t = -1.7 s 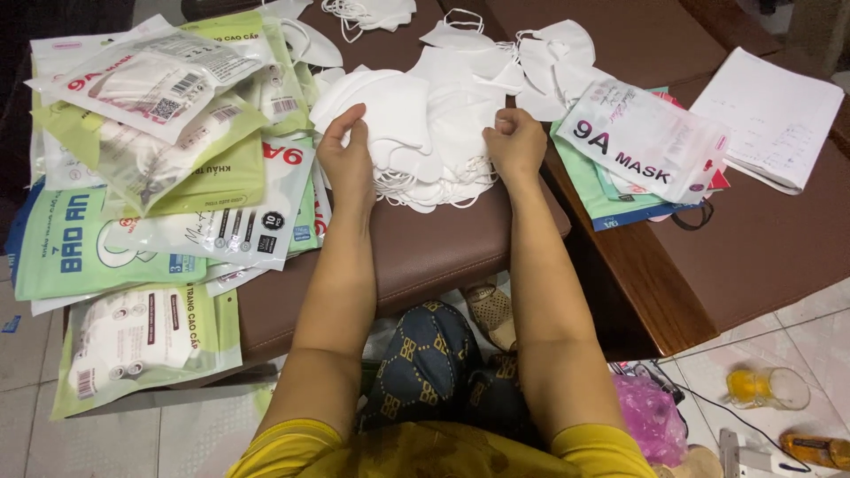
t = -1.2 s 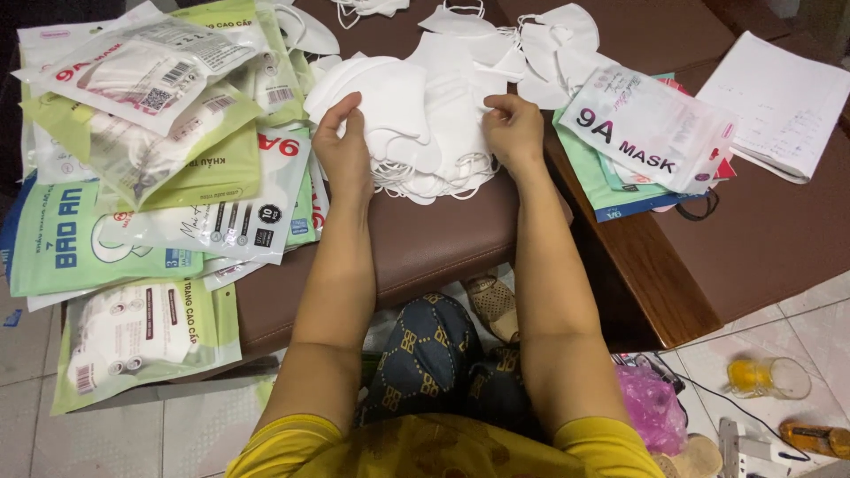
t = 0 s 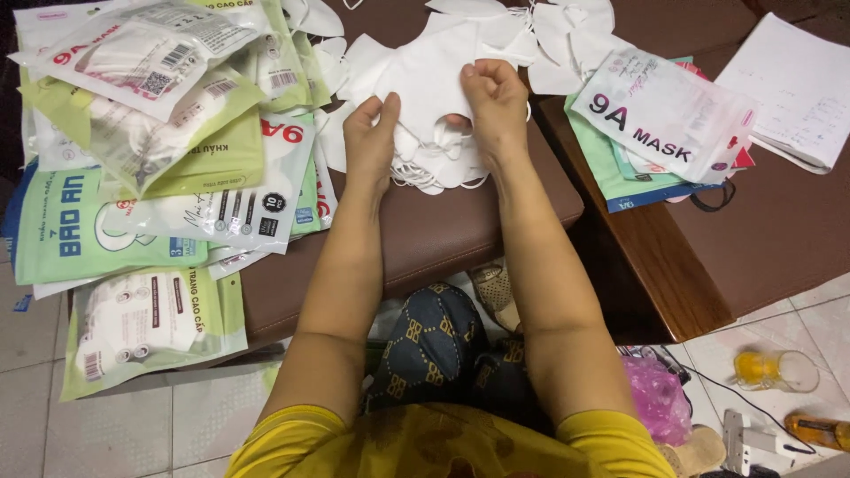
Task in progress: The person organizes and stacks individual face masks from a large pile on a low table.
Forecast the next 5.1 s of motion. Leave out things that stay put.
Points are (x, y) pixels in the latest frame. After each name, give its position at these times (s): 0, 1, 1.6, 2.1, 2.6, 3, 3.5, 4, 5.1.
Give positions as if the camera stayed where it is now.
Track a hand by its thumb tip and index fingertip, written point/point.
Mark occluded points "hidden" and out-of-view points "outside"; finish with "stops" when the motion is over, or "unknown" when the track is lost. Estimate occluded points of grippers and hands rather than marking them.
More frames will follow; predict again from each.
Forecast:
stack of white face masks: (388, 90) (398, 99) (386, 91) (378, 94) (377, 78) (373, 79) (392, 92) (374, 74) (393, 103)
white face mask: hidden (477, 124) (471, 30) (410, 81) hidden hidden hidden hidden hidden
white face mask: hidden hidden hidden hidden (457, 117) (467, 97) (433, 81) hidden hidden
white face mask: hidden hidden hidden hidden hidden hidden hidden (456, 111) (411, 95)
left hand: (393, 102)/(391, 103) (387, 99)/(383, 109) (359, 91)/(367, 106) (385, 92)/(381, 94) (361, 84)/(359, 86) (374, 91)/(366, 85) (391, 93)/(394, 87) (361, 103)/(368, 89) (374, 87)/(391, 102)
right hand: (467, 70)/(468, 70) (493, 98)/(493, 97) (512, 63)/(518, 47) (451, 92)/(458, 90) (457, 123)/(475, 106) (501, 78)/(510, 77) (472, 78)/(478, 78) (461, 114)/(481, 89) (449, 105)/(443, 91)

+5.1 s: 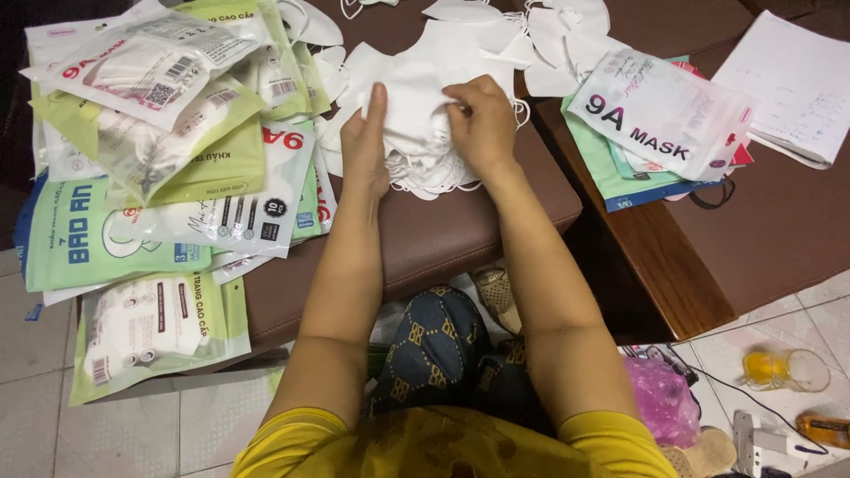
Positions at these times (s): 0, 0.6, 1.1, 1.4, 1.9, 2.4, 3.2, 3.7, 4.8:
stack of white face masks: (396, 106) (393, 88) (389, 85) (385, 85) (404, 100) (400, 98) (394, 96) (410, 115) (399, 97)
white face mask: hidden (462, 106) (470, 105) (492, 53) hidden hidden hidden hidden hidden
white face mask: hidden hidden hidden hidden (472, 114) (474, 110) (490, 99) (434, 95) hidden
left hand: (377, 91)/(394, 106) (368, 111)/(343, 76) (366, 108)/(371, 90) (364, 101)/(368, 87) (380, 114)/(366, 85) (378, 111)/(383, 95) (374, 107)/(380, 91) (401, 110)/(399, 103) (373, 89)/(386, 96)
right hand: (452, 107)/(445, 94) (473, 102)/(488, 82) (487, 109)/(496, 95) (528, 52)/(530, 36) (483, 113)/(506, 87) (503, 113)/(501, 116) (518, 92)/(524, 89) (457, 80)/(468, 82) (509, 68)/(509, 62)

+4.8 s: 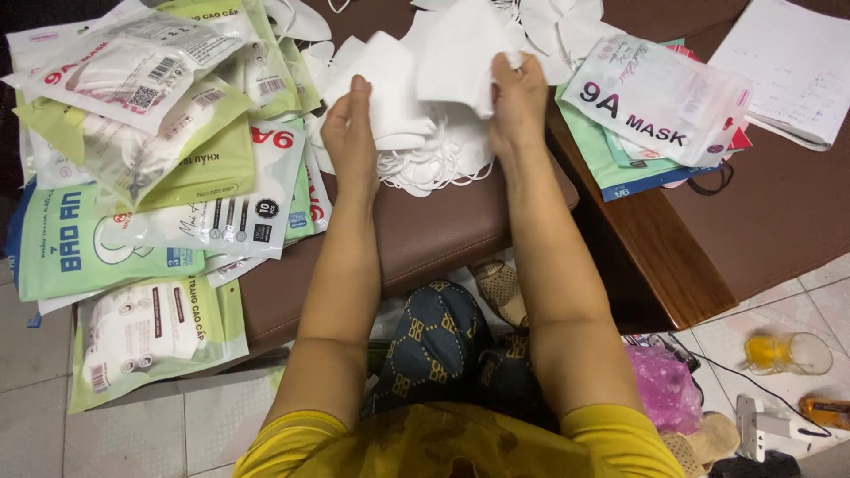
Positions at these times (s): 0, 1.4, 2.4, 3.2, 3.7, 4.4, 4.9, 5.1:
stack of white face masks: (385, 93) (402, 115) (409, 102) (402, 104) (372, 80) (356, 81) (367, 85) (370, 88)
white face mask: hidden hidden (497, 54) (432, 82) hidden hidden hidden hidden
white face mask: hidden hidden hidden hidden (455, 92) (474, 47) (428, 84) (413, 92)
left hand: (358, 86)/(373, 93) (393, 104)/(393, 109) (383, 103)/(385, 108) (383, 100)/(379, 99) (337, 104)/(330, 79) (335, 105)/(330, 84) (351, 95)/(354, 86) (351, 91)/(358, 91)
right hand: (496, 58)/(497, 51) (456, 76)/(461, 66) (540, 42)/(551, 36) (474, 67)/(481, 51) (428, 116)/(447, 96) (516, 58)/(524, 52) (467, 71)/(472, 73) (462, 84)/(463, 83)

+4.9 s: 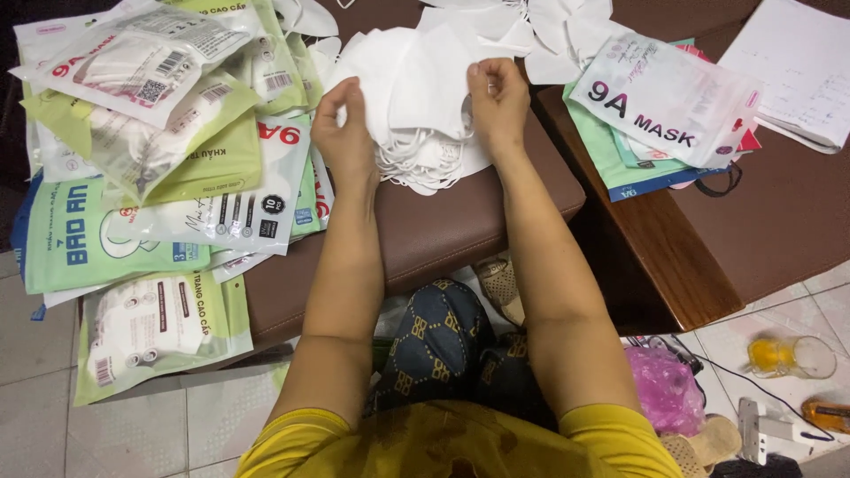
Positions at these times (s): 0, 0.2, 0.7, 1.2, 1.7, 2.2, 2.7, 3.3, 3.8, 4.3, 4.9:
stack of white face masks: (372, 82) (375, 85) (383, 83) (375, 79) (378, 87) (363, 78) (383, 102) (383, 90) (385, 93) (388, 99) (403, 115)
white face mask: (433, 82) (417, 90) hidden hidden hidden hidden hidden hidden hidden hidden hidden
white face mask: hidden hidden hidden (460, 94) (482, 42) (483, 27) (411, 94) hidden hidden hidden hidden
white face mask: hidden hidden hidden hidden hidden hidden hidden (461, 129) (477, 80) (510, 54) (450, 100)
left hand: (356, 92)/(358, 84) (356, 88)/(363, 88) (360, 100)/(350, 84) (352, 99)/(351, 86) (342, 89)/(356, 89) (334, 91)/(342, 82) (372, 106)/(368, 96) (375, 106)/(381, 94) (368, 95)/(367, 88) (371, 98)/(372, 94) (385, 99)/(403, 112)
right hand: (473, 70)/(477, 72) (467, 83)/(468, 82) (452, 93)/(465, 82) (477, 94)/(479, 91) (515, 48)/(515, 46) (526, 38)/(533, 32) (447, 90)/(450, 87) (469, 123)/(489, 105) (525, 55)/(570, 19) (552, 41)/(547, 26) (505, 59)/(503, 55)

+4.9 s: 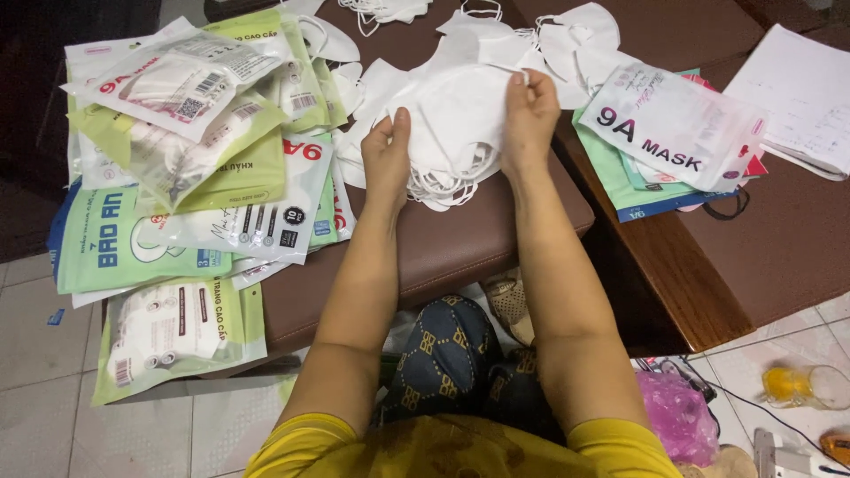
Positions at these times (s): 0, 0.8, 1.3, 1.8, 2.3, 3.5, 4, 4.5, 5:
stack of white face masks: (417, 130) (438, 163) (441, 167) (430, 140) (423, 134) (378, 93) (380, 95) (378, 98) (391, 109)
white face mask: (462, 117) (451, 156) (454, 161) (444, 113) (463, 124) hidden hidden hidden hidden
white face mask: hidden hidden hidden hidden hidden (470, 130) (470, 128) (478, 112) (439, 96)
left hand: (401, 114)/(417, 127) (441, 135)/(437, 146) (442, 133)/(440, 143) (423, 120)/(423, 154) (402, 113)/(414, 141) (345, 101)/(352, 101) (351, 99)/(351, 99) (358, 108)/(361, 101) (399, 111)/(397, 111)
right hand: (515, 79)/(514, 75) (466, 128)/(467, 115) (452, 130)/(462, 130) (476, 104)/(479, 99) (493, 114)/(521, 25) (471, 143)/(481, 119) (472, 142)/(480, 122) (512, 92)/(516, 87) (489, 88)/(496, 81)

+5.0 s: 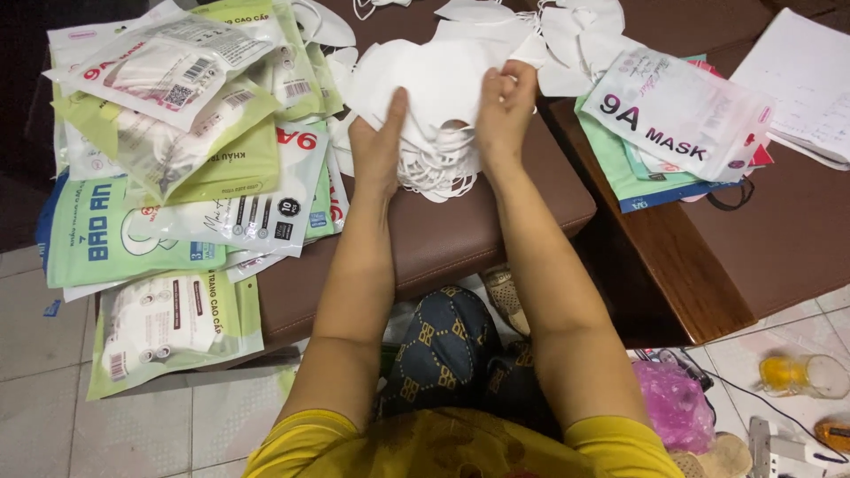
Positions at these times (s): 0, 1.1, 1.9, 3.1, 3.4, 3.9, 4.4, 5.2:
stack of white face masks: (392, 96) (355, 77) (393, 94) (404, 92) (395, 93) (398, 100) (414, 97) (413, 106)
white face mask: hidden (448, 106) (549, 35) hidden hidden hidden hidden hidden
white face mask: hidden hidden hidden (481, 104) (498, 51) (437, 84) hidden hidden
white face mask: hidden hidden hidden hidden hidden hidden (478, 113) (437, 87)
left hand: (400, 98)/(398, 98) (341, 96)/(351, 94) (378, 114)/(339, 65) (388, 120)/(405, 117) (380, 112)/(379, 96) (389, 104)/(388, 105) (378, 104)/(382, 107) (380, 108)/(386, 110)
right hand: (492, 74)/(500, 67) (444, 128)/(455, 104) (577, 53)/(580, 47) (488, 114)/(509, 88) (535, 69)/(537, 57) (480, 91)/(485, 87) (491, 114)/(504, 91) (470, 104)/(475, 74)

